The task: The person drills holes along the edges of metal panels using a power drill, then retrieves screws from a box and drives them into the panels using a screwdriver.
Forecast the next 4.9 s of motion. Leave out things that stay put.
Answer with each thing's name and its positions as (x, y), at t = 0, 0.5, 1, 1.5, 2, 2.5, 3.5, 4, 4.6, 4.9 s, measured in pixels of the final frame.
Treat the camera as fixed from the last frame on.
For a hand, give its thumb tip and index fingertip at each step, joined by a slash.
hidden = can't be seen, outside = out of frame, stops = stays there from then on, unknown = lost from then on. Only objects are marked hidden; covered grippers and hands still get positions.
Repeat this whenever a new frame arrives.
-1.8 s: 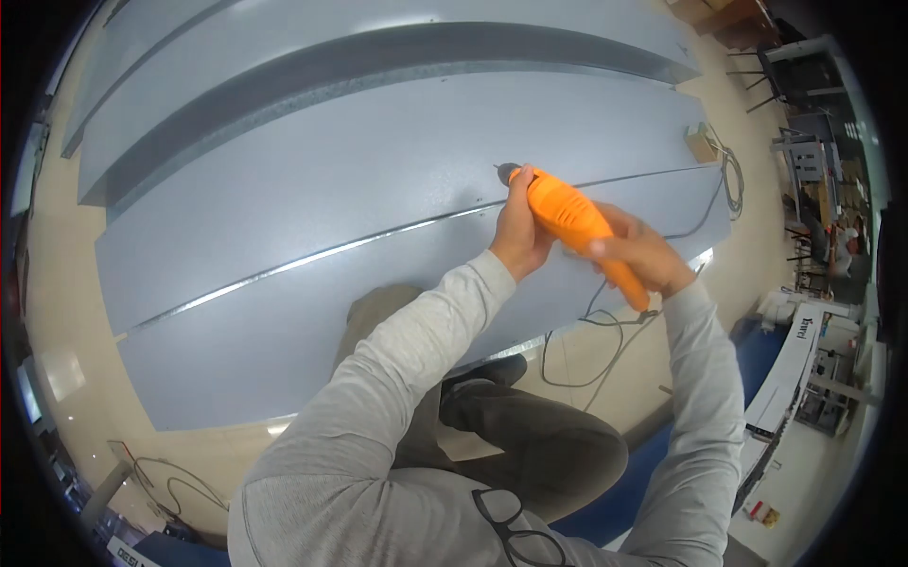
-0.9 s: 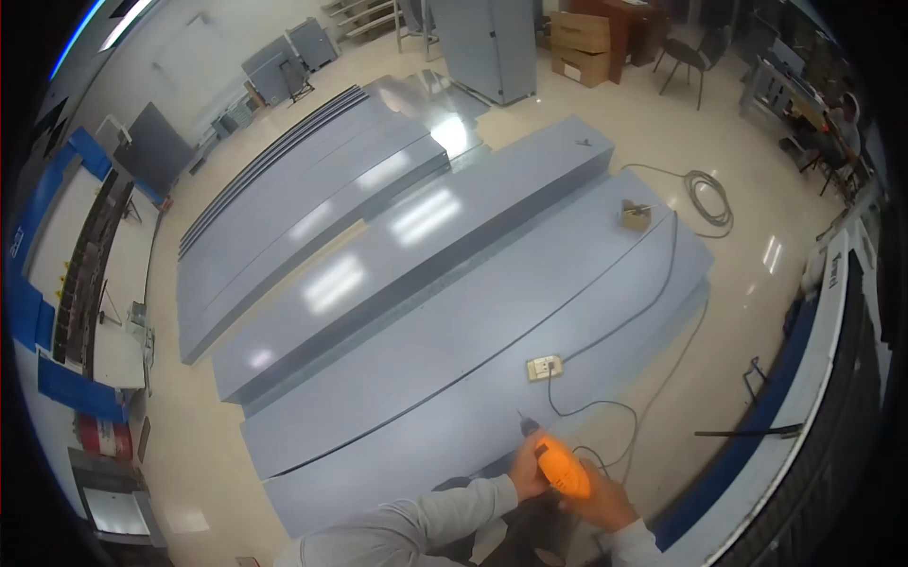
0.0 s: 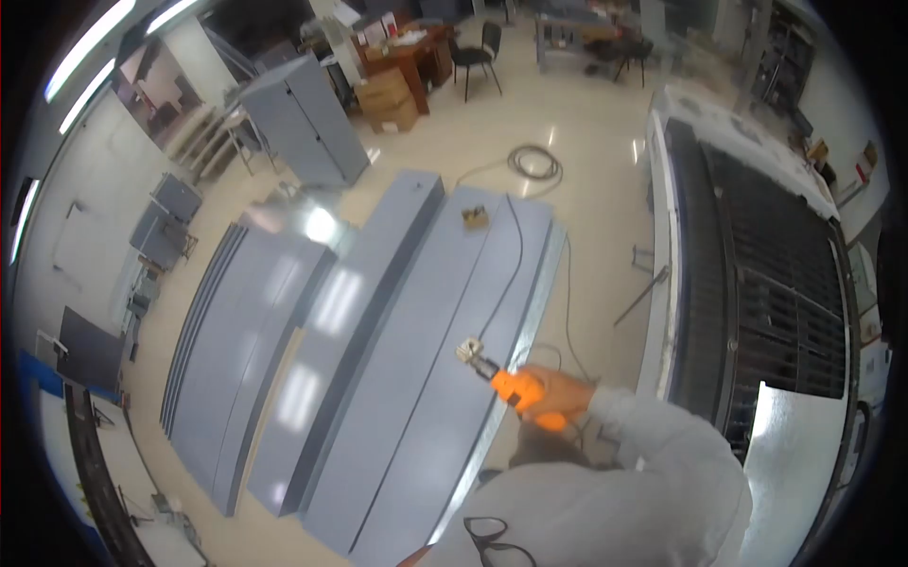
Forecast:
orange corded power drill: (519, 390) (520, 384) (493, 418) (472, 423) (383, 362) (363, 313) (314, 342) (328, 356) (359, 363) (357, 360)
left hand: (443, 535)/(446, 534) (488, 559)/(491, 558) outside (397, 512)/(398, 505) (287, 426)/(290, 427) (265, 448)/(267, 456) (305, 336)/(317, 356) (331, 344)/(338, 351) (359, 351)/(366, 357) (356, 348)/(363, 354)
right hand: (525, 418)/(514, 377) (533, 408)/(519, 364) (505, 444)/(492, 389) (478, 447)/(476, 395) (381, 378)/(390, 343) (356, 325)/(376, 300) (297, 344)/(324, 335) (315, 364)/(337, 347) (357, 372)/(365, 357) (357, 368)/(365, 355)

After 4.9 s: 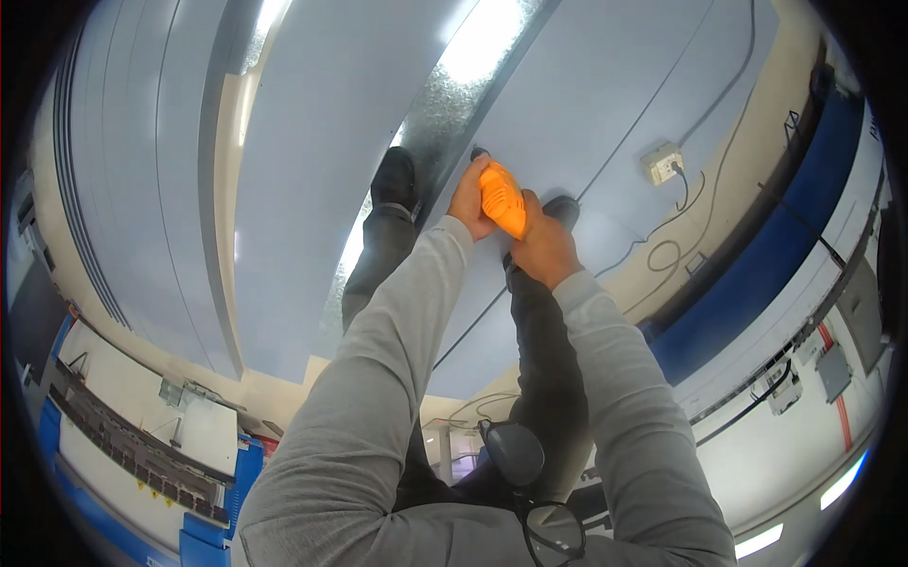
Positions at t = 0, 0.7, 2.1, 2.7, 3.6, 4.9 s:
orange corded power drill: (501, 198) (502, 198) (501, 195) (507, 235) (414, 191) (399, 181)
left hand: (486, 154)/(500, 166) (490, 156)/(502, 166) (485, 155)/(500, 164) (484, 192)/(505, 196) (386, 151)/(413, 152) (368, 144)/(397, 143)
right hand: (522, 240)/(529, 190) (516, 238)/(532, 188) (521, 236)/(528, 186) (521, 269)/(546, 215) (441, 238)/(428, 175) (427, 228)/(424, 170)

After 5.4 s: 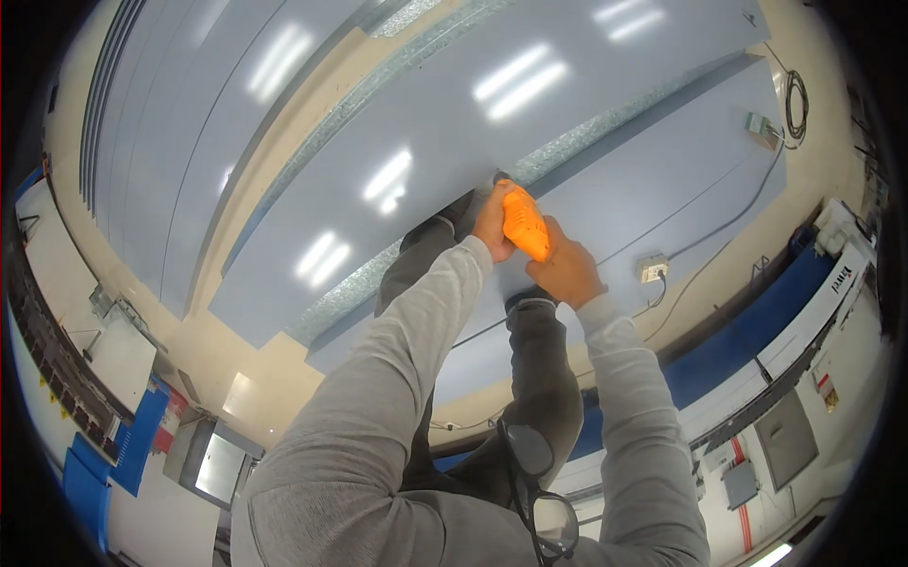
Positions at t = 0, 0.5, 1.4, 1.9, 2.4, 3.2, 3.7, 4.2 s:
orange corded power drill: (524, 221) (514, 209) (455, 90) (420, 73) (417, 70) (425, 71) (423, 69) (481, 133)
left hand: (509, 181)/(524, 191) (493, 165)/(513, 171) (420, 60)/(447, 69) (389, 48)/(421, 54) (389, 48)/(417, 53) (393, 51)/(421, 54) (389, 50)/(423, 53) (445, 93)/(472, 102)
right hand: (532, 263)/(546, 219) (516, 258)/(546, 191) (479, 125)/(473, 79) (436, 94)/(446, 70) (437, 92)/(442, 69) (438, 97)/(448, 77) (418, 99)/(442, 73) (480, 189)/(512, 119)

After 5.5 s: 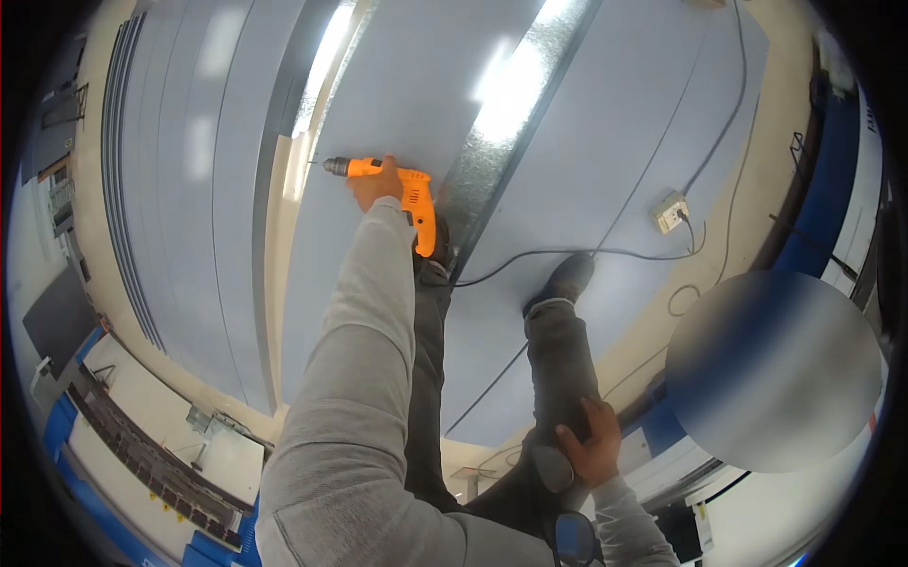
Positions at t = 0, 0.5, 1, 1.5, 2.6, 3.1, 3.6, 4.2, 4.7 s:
orange corded power drill: (393, 184) (397, 180) (397, 180) (397, 180) (397, 180) (397, 180) (397, 180) (395, 192) (412, 413)
left hand: (392, 155)/(360, 178) (385, 228)/(344, 232) (260, 345)/(261, 306) (209, 372)/(209, 328) (274, 367)/(264, 333) (360, 443)/(343, 414) (378, 220)/(381, 245) (387, 171)/(382, 172) (391, 395)/(415, 390)
right hand: (562, 430)/(586, 401) (556, 559)/(549, 554) outside outside outside (737, 566)/(769, 506) (546, 481)/(583, 445) (536, 478)/(562, 452) (509, 532)/(544, 515)

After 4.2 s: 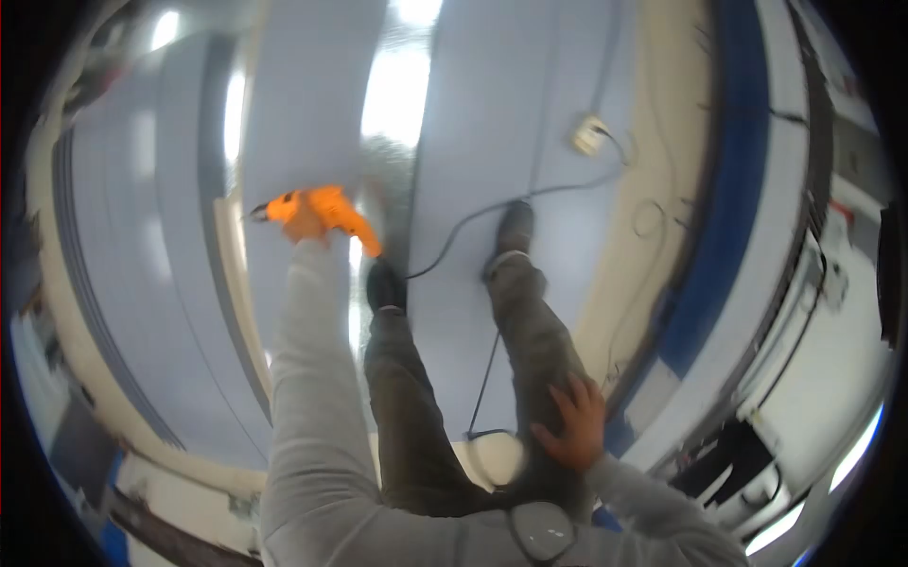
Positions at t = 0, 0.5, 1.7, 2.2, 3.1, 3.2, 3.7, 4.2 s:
orange corded power drill: (319, 208) (372, 386) outside outside (514, 564) (516, 564) (518, 565) (539, 560)
left hand: (305, 191)/(304, 196) (337, 366)/(363, 360) outside/(555, 549) outside (519, 563)/(519, 558) (523, 564)/(522, 560) (518, 565)/(523, 562) (529, 564)/(537, 556)
right hand: (538, 429)/(554, 392) (533, 494)/(563, 465) (549, 514)/(540, 509) outside outside/(520, 566) outside/(519, 566) outside outside/(545, 562)

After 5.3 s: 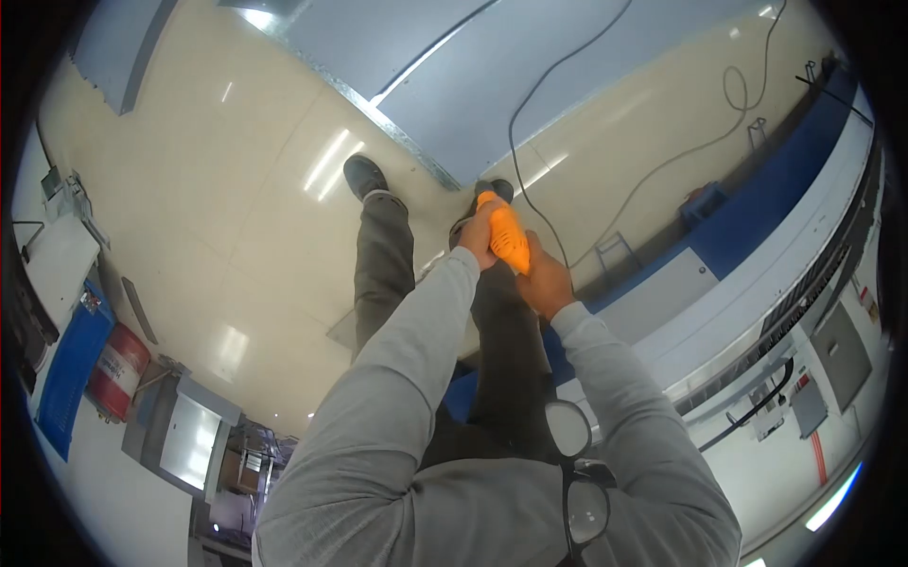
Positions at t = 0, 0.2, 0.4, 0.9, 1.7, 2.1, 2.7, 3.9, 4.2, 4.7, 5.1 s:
orange corded power drill: (506, 234) (516, 220) (525, 217) (531, 233) (520, 239) (527, 239) (551, 244) (524, 219) (510, 218) (508, 212) (507, 210)
left hand: (494, 200)/(506, 207) (507, 186)/(516, 194) (500, 192)/(499, 198) (550, 502)/(608, 455) (692, 537)/(751, 512) (375, 177)/(360, 147) unknown
right hand: (522, 275)/(529, 233) (529, 257)/(537, 218) (541, 254)/(549, 216) (549, 273)/(558, 230) (537, 275)/(545, 236) (545, 286)/(556, 243) (538, 278)/(532, 243) (539, 261)/(552, 219) (523, 260)/(536, 221) (517, 248)/(530, 211) (518, 246)/(530, 209)

